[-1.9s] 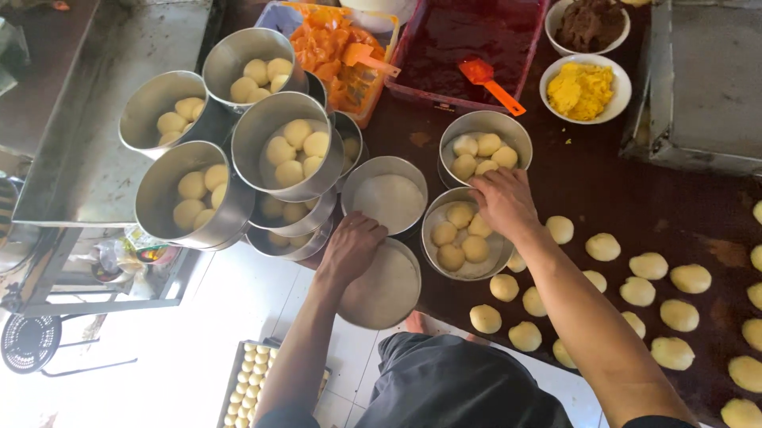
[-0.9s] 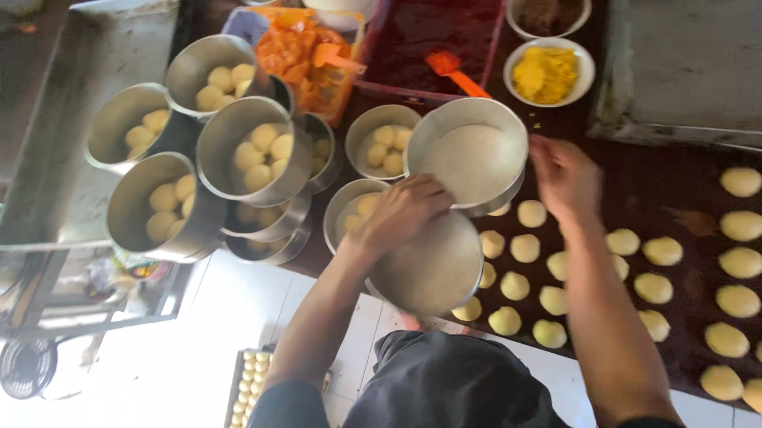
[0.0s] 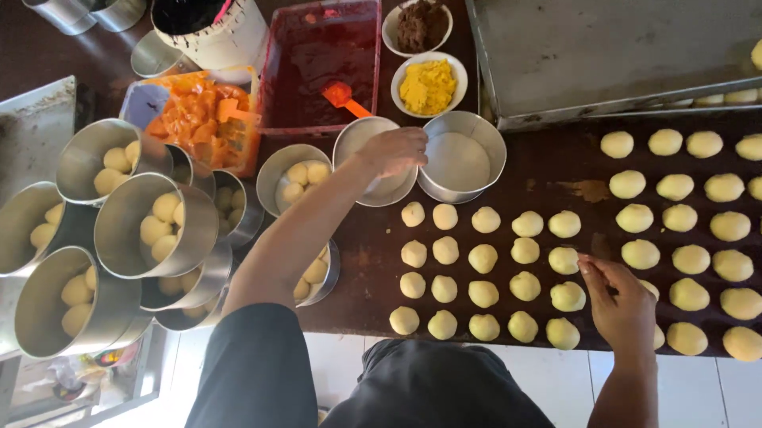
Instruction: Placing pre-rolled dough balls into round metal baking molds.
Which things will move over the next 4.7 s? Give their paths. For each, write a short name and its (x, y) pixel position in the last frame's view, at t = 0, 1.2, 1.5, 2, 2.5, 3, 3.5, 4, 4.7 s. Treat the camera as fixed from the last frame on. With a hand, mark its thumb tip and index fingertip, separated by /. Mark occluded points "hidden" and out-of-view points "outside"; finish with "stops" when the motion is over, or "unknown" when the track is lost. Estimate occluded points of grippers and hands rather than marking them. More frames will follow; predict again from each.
round metal baking mold: (461, 156) (353, 190) (368, 187) (366, 188) (359, 196) stops
round metal baking mold: (375, 160) (344, 281) (363, 270) (354, 270) (343, 280) stops
pale dough ball: (413, 214) (413, 214) (413, 214) (413, 214) (416, 218) (384, 203) (349, 187) hidden hidden
pale dough ball: (445, 216) (445, 216) (445, 216) (445, 216) (445, 222) (407, 208) (368, 193) hidden hidden
pale dough ball: (486, 220) (486, 220) (486, 220) (486, 220) (486, 220) (486, 220) (486, 220) (402, 196) hidden
pale dough ball: (527, 224) (527, 224) (527, 224) (527, 224) (527, 224) (527, 224) (527, 224) (468, 211) (417, 211)
left hand: (413, 160)/(420, 163) (351, 236)/(361, 220) (373, 230)/(377, 218) (358, 232)/(365, 214) (422, 224)/(428, 212) (363, 184)/(367, 173) (456, 231)/(461, 203) (403, 208)/(406, 183) (371, 185)/(374, 177)
right hand: (579, 264)/(585, 257) (413, 273)/(410, 244) (430, 273)/(428, 242) (480, 264)/(476, 246) (445, 232)/(445, 211) (378, 193)/(370, 179) (497, 233)/(500, 208) (463, 219)/(459, 178) (398, 206)/(390, 195)

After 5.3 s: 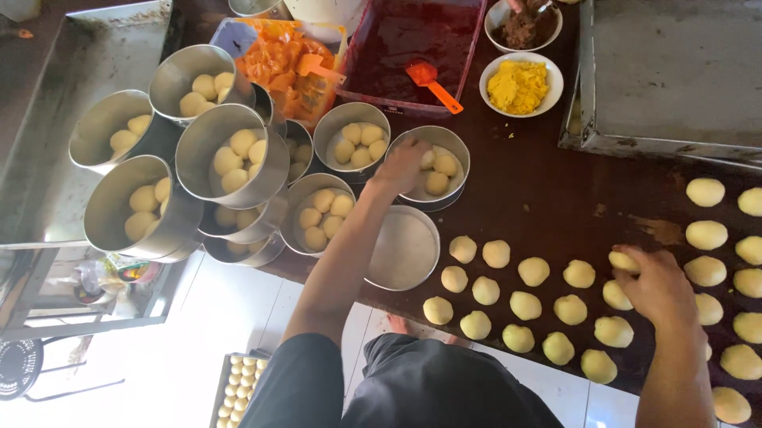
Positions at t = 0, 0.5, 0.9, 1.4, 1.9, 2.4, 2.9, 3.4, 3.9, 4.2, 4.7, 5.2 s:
pale dough ball: (624, 262) (419, 180) (421, 201) stops
pale dough ball: (462, 248) (462, 248) (462, 248) (471, 256) (449, 252) (427, 248) (405, 243) hidden hidden hidden hidden hidden
pale dough ball: (497, 253) (497, 253) (497, 253) (502, 264) (428, 260) (424, 249) (424, 249) hidden hidden hidden hidden hidden
pale dough ball: (533, 271) hidden hidden hidden hidden hidden (549, 283) hidden hidden hidden hidden hidden
pale dough ball: (579, 273) (579, 273) (579, 273) (579, 273) (579, 273) (579, 273) (595, 283) (403, 282) (413, 276) stops
pale dough ball: (617, 295) (617, 295) (617, 295) (617, 295) (617, 295) (617, 295) (617, 295) (617, 295) (617, 295) (618, 315) (410, 291) (399, 287)
left hand: (416, 171)/(428, 149) (402, 179)/(408, 171) (386, 197)/(394, 180) (479, 262)/(487, 254) (407, 245)/(414, 225) (409, 259)/(423, 231) (537, 290)/(553, 282) (381, 270)/(383, 257) (385, 267)/(390, 231) (395, 245)/(401, 226) (387, 258)/(388, 244) (372, 266)/(380, 240)
right hand: (613, 262)/(618, 241) (425, 192)/(430, 166) (454, 200)/(458, 181) (501, 273)/(501, 251) (438, 267)/(427, 242) (496, 275)/(486, 248) (587, 292)/(591, 270) (412, 284)/(410, 266) (447, 284)/(440, 257) (607, 320)/(622, 292) (417, 300)/(422, 270) (447, 259)/(450, 245)

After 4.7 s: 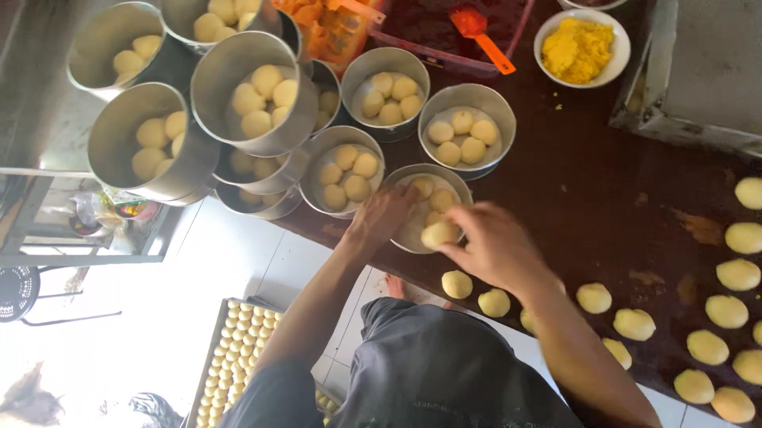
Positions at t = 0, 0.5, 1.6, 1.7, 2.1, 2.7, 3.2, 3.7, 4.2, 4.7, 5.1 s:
round metal baking mold: (467, 128) (467, 128) (553, 75) (559, 51) outside outside outside stops
round metal baking mold: (426, 208) (426, 208) (544, 203) (556, 199) (402, 74) (277, 28) (257, 19) stops
round metal baking mold: (385, 90) (385, 90) (423, 71) (411, 59) outside (64, 90) stops
round metal baking mold: (341, 171) (341, 171) (405, 186) (401, 185) (232, 107) (219, 125) (187, 135) stops
pale dough ball: (439, 234) (424, 232) hidden hidden hidden hidden hidden hidden hidden hidden hidden
left hand: (411, 205)/(413, 190) (398, 208)/(410, 181) (404, 130)/(406, 120) (394, 120)/(397, 113) (183, 33)/(175, 24) (138, 93)/(134, 95) (268, 139)/(240, 112) (502, 233)/(503, 205) (548, 242)/(555, 209) (723, 370)/(741, 347) outside
right hand: (444, 246)/(452, 215) (479, 208)/(483, 194) (535, 142)/(539, 126) (546, 126)/(551, 110) outside (232, 12)/(211, 11) (463, 18)/outside (725, 327)/(732, 310) (758, 365)/(759, 352) outside outside

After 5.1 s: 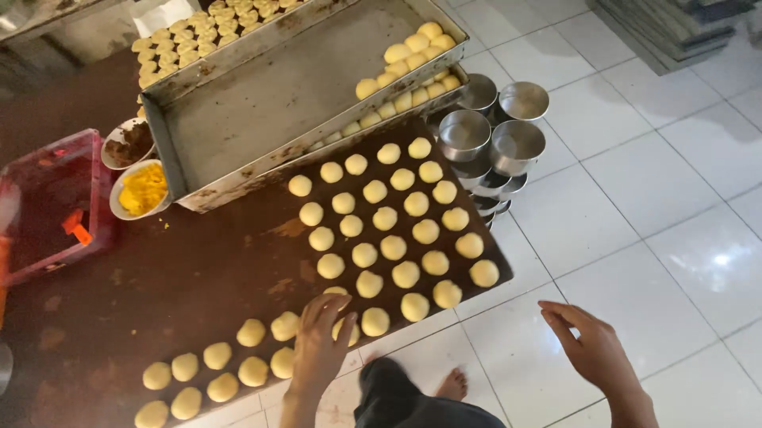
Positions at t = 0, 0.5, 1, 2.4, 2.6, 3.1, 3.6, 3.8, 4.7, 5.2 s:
round metal baking mold: (475, 94) (475, 94) (475, 94) (522, 64) (462, 76) (231, 361) (60, 326) (26, 309) (24, 300) outside
round metal baking mold: (463, 133) (463, 133) (463, 133) (554, 130) (514, 167) outside (132, 408) (76, 387) (45, 383) outside
round metal baking mold: (523, 102) (523, 102) (523, 102) (578, 72) (527, 65) (313, 258) (145, 256) (112, 249) (80, 260) (51, 266)
round metal baking mold: (517, 146) (517, 146) (517, 146) (595, 128) (575, 119) (407, 335) (209, 330) (159, 315) (79, 343) (26, 351)
pale dough ball: (157, 376) (157, 376) (157, 376) (157, 376) (157, 376) (157, 376) (157, 376) (157, 376) (157, 376) (156, 399)
pale dough ball: (185, 366) (185, 366) (185, 366) (185, 366) (185, 366) (185, 366) (185, 366) (185, 366) (185, 366) (194, 390)
left hand: (354, 315)/(348, 298) (440, 220)/(436, 203) (500, 139)/(496, 134) (506, 80)/(516, 76) (471, 127)/(473, 129) (281, 390)/(285, 387) (86, 369)/(103, 357) (43, 350)/(59, 339) (70, 342)/(65, 321) (144, 420)/(133, 388)
right hand: (547, 314)/(542, 304) (568, 247)/(562, 240) (546, 166)/(548, 158) (598, 109)/(591, 100) (540, 113)/(530, 104) (366, 296)/(351, 286) (187, 295)/(184, 285) (141, 284)/(141, 272) (117, 300)/(112, 281) (182, 409)/(174, 391)

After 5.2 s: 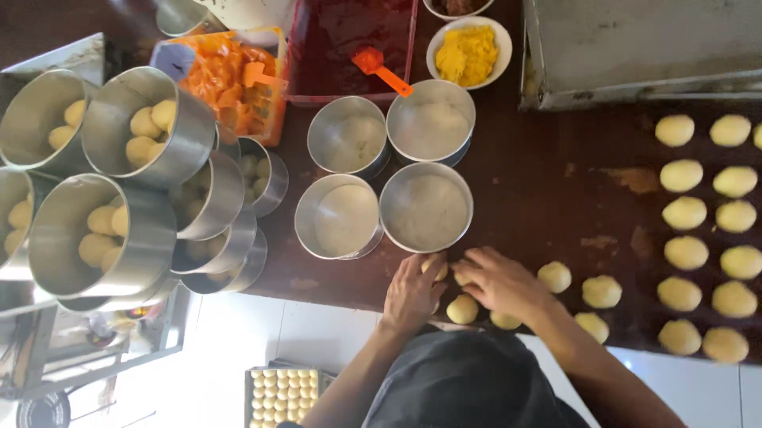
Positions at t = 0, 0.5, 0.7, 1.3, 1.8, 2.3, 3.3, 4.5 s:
pale dough ball: (436, 267) (423, 160) (420, 145) (413, 109) (413, 109) hidden hidden hidden
pale dough ball: (464, 273) (478, 141) (448, 99) (435, 111) (435, 111) hidden hidden hidden
pale dough ball: (511, 261) (511, 261) (511, 261) (511, 261) (511, 261) (511, 261) (491, 268) (420, 146)
pale dough ball: (601, 291) (601, 291) (601, 291) (601, 291) (585, 279) (441, 121) (436, 135) (436, 135)
left hand: (443, 286)/(441, 255) (421, 174)/(427, 145) (423, 107)/(430, 91) (449, 148)/(461, 118) (535, 275)/(550, 265) (416, 116)/(421, 104) (424, 218)/(436, 185) (463, 274)/(473, 244)
right hand: (465, 290)/(456, 269) (477, 155)/(470, 117) (450, 103)/(446, 88) (515, 160)/(511, 132) (578, 287)/(585, 262) (442, 126)/(442, 98) (489, 279)/(478, 256) (560, 215)/(564, 193)

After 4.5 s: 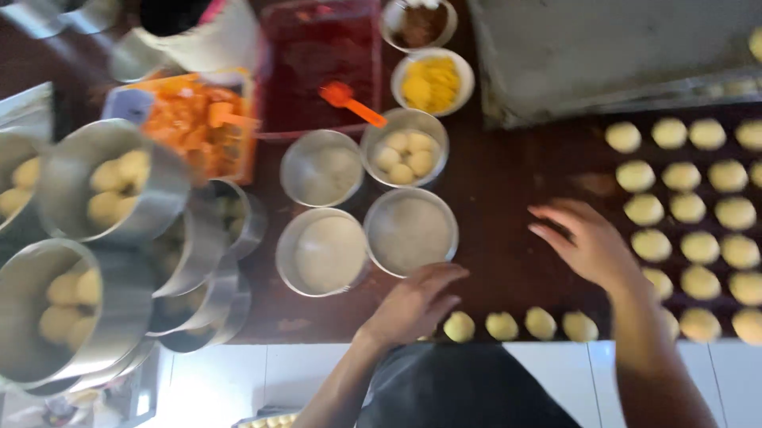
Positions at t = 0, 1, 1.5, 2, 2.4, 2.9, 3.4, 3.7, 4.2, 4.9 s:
pale dough ball: (408, 316) (408, 316) (408, 316) (408, 316) (408, 316) (408, 316) (408, 316) (401, 323) (299, 198) hidden
pale dough ball: (460, 326) (460, 326) (460, 326) (447, 326) (427, 306) hidden hidden hidden hidden hidden
pale dough ball: (501, 326) (501, 326) (501, 326) (491, 328) (476, 300) (316, 167) (321, 174) (321, 174) hidden hidden
pale dough ball: (541, 323) (315, 155) (312, 159) (308, 164) (308, 164) hidden hidden hidden hidden hidden
pale dough ball: (580, 326) (355, 159) (340, 159) (327, 160) (327, 160) (327, 160) (327, 160) (327, 160) hidden hidden
left hand: (452, 298)/(457, 267) (323, 164)/(314, 141) (328, 156)/(326, 127) (449, 335)/(457, 301) (429, 316)/(439, 303) (316, 163)/(315, 149) (303, 176)/(300, 142) (292, 188)/(286, 157) (265, 200)/(249, 173) (320, 184)/(316, 164)
right hand: (535, 230)/(536, 209) (363, 170)/(357, 150) (351, 158)/(330, 140) (486, 327)/(477, 297) (474, 314)/(466, 284) (326, 172)/(320, 154) (342, 194)/(334, 179) (402, 336)/(384, 315) (306, 214)/(302, 186) (332, 173)/(325, 157)

